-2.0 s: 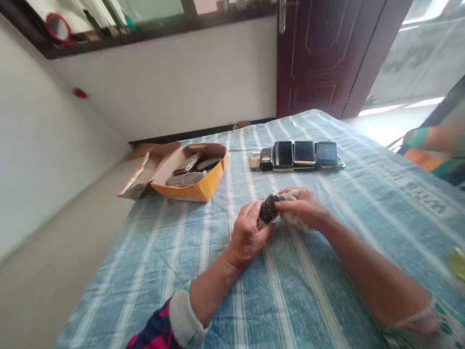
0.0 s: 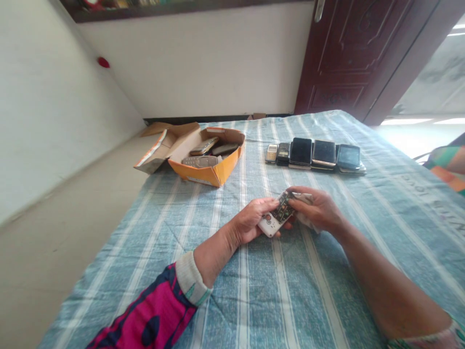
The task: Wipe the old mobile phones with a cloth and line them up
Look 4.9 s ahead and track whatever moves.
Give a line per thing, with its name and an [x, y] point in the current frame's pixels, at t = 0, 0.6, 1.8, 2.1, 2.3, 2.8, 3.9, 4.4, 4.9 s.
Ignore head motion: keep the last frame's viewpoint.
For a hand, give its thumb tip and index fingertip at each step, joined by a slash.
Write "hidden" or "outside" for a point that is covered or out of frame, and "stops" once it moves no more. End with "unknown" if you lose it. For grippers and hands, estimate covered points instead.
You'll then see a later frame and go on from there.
white mobile phone: [275, 217] [275, 219] [279, 222] [278, 218] [281, 209] [280, 207] [280, 214] [277, 214] [275, 219]
white wiping cloth: [305, 216] [303, 216] [311, 225] [309, 224] [310, 223] [308, 223] [309, 225] [304, 224] [308, 224]
left hand: [281, 203]/[288, 205] [286, 219]/[288, 212] [288, 215]/[291, 218] [288, 216]/[289, 215] [287, 215]/[290, 212] [287, 217]/[292, 205] [288, 212]/[289, 211] [289, 219]/[288, 210] [283, 203]/[289, 209]
right hand: [288, 202]/[286, 195] [287, 204]/[286, 199] [289, 212]/[289, 213] [285, 211]/[286, 211] [288, 206]/[285, 208] [288, 207]/[282, 203] [291, 209]/[284, 208] [284, 207]/[283, 210] [286, 209]/[280, 197]

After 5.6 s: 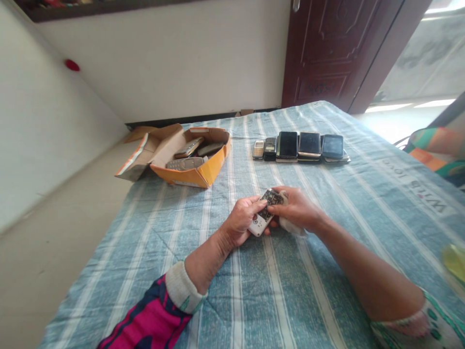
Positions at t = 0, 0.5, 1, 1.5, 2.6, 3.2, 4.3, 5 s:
white mobile phone: [263, 216] [265, 216] [262, 214] [260, 210] [264, 209] [261, 203] [257, 205] [258, 207]
black patterned phone back cover: [270, 205] [270, 206] [267, 203] [265, 199] [269, 201] [269, 194] [260, 197] [261, 198]
white wiping cloth: [291, 225] [297, 221] [293, 221] [298, 215] [297, 210] [298, 202] [279, 206] [289, 204]
left hand: [272, 202]/[274, 206] [274, 205]/[276, 207] [276, 215]/[276, 207] [268, 206]/[274, 202] [274, 211]/[273, 196] [273, 207]/[268, 191] [265, 197]/[264, 194] [265, 199]/[266, 197]
right hand: [265, 209]/[267, 204] [274, 206]/[270, 205] [271, 205]/[268, 203] [280, 186]/[275, 200] [280, 189]/[279, 184] [283, 187]/[285, 188] [267, 205]/[264, 203] [277, 189]/[274, 189]

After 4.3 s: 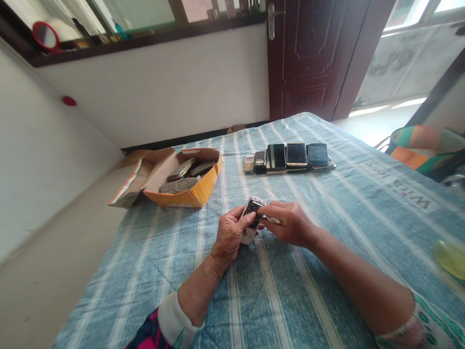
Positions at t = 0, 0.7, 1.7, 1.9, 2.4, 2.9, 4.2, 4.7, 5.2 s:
white wiping cloth: [272, 220] [281, 217] [281, 219] [281, 220] [281, 220] [282, 221] [276, 229] [277, 227] [280, 222]
left hand: [258, 214]/[257, 210] [257, 215]/[259, 212] [252, 210]/[260, 213] [249, 209]/[259, 214] [249, 205]/[260, 210] [249, 206]/[260, 211] [243, 202]/[255, 211] stops
right hand: [261, 221]/[258, 219] [268, 203]/[266, 204] [265, 208]/[264, 207] [266, 208]/[264, 207] [271, 200]/[266, 204] [266, 204]/[267, 208] [263, 213]/[265, 221] [263, 207]/[265, 214] [269, 201]/[271, 204]

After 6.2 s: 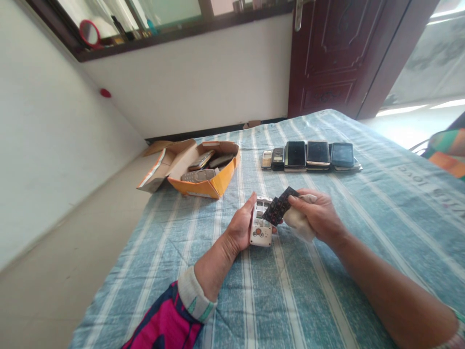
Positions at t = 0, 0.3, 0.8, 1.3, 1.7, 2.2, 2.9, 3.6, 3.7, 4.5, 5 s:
white mobile phone: [262, 224] [262, 224] [263, 225] [262, 226] [258, 220] [257, 218] [266, 228] [267, 230] [266, 230] [267, 234] [266, 234]
black patterned phone back cover: [280, 207] [280, 207] [279, 210] [280, 205] [280, 208] [274, 209] [271, 214] [271, 220] stops
white wiping cloth: [299, 221] [298, 222] [297, 223] [297, 225] [297, 229] [292, 224] [294, 229] [295, 234] [296, 234] [288, 218] [287, 217]
left hand: [256, 194]/[276, 205] [256, 195]/[276, 206] [257, 194]/[277, 207] [265, 199]/[277, 212] [268, 210]/[270, 201] [265, 202]/[268, 200] [262, 196]/[276, 211] [269, 199]/[278, 214] [270, 199]/[279, 215] [274, 201]/[282, 220] [274, 198]/[276, 217]
right hand: [288, 198]/[288, 202] [288, 199]/[287, 202] [286, 201]/[286, 202] [287, 204]/[287, 203] [281, 211]/[285, 215] [280, 212]/[275, 213] [279, 212]/[277, 211] [279, 217]/[278, 224] [279, 217]/[281, 226] [280, 218]/[285, 229] [281, 224]/[279, 216]

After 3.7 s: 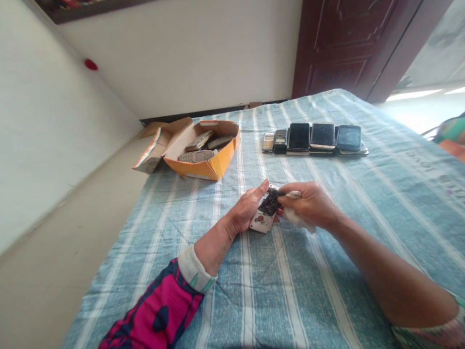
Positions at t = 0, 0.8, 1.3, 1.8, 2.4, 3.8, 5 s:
white mobile phone: [264, 211] [265, 215] [264, 216] [264, 215] [267, 212] [271, 211] [273, 199]
black patterned phone back cover: [270, 202] [271, 205] [268, 205] [270, 205] [271, 207] [275, 206] [279, 194]
white wiping cloth: [294, 215] [286, 200] [285, 199] [284, 198] [293, 213] [298, 214] [304, 212]
left hand: [269, 182]/[277, 197] [273, 183]/[280, 202] [273, 180]/[274, 199] [275, 185]/[279, 200] [275, 191]/[274, 205] [278, 197]/[282, 203] [283, 211]/[283, 197]
right hand: [277, 199]/[279, 208] [278, 200]/[283, 211] [279, 206]/[277, 199] [276, 199]/[275, 198] [274, 197]/[274, 195] [277, 196]/[277, 196] [286, 187]/[288, 189]

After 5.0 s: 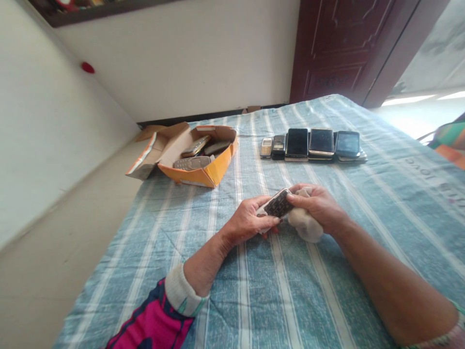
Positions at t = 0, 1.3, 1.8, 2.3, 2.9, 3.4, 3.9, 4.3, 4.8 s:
white mobile phone: [272, 209] [271, 220] [267, 217] [265, 216] [267, 206] [267, 209] [267, 210] stops
black patterned phone back cover: [278, 204] [276, 215] [274, 210] [271, 210] [272, 201] [267, 211] [267, 209] stops
white wiping cloth: [305, 224] [310, 230] [306, 230] [304, 234] [304, 225] [294, 230] [293, 226] [291, 227] [295, 228]
left hand: [283, 223]/[283, 206] [278, 236]/[281, 221] [276, 219]/[278, 216] [273, 215]/[274, 215] [273, 208]/[276, 200] [273, 202]/[274, 206] [271, 198]/[276, 199] stops
right hand: [286, 197]/[288, 198] [283, 212]/[281, 212] [279, 206]/[280, 210] [278, 210]/[276, 212] [281, 199]/[281, 206] [274, 209]/[278, 216] [274, 203]/[280, 212] [275, 201]/[285, 213] [277, 199]/[287, 212]

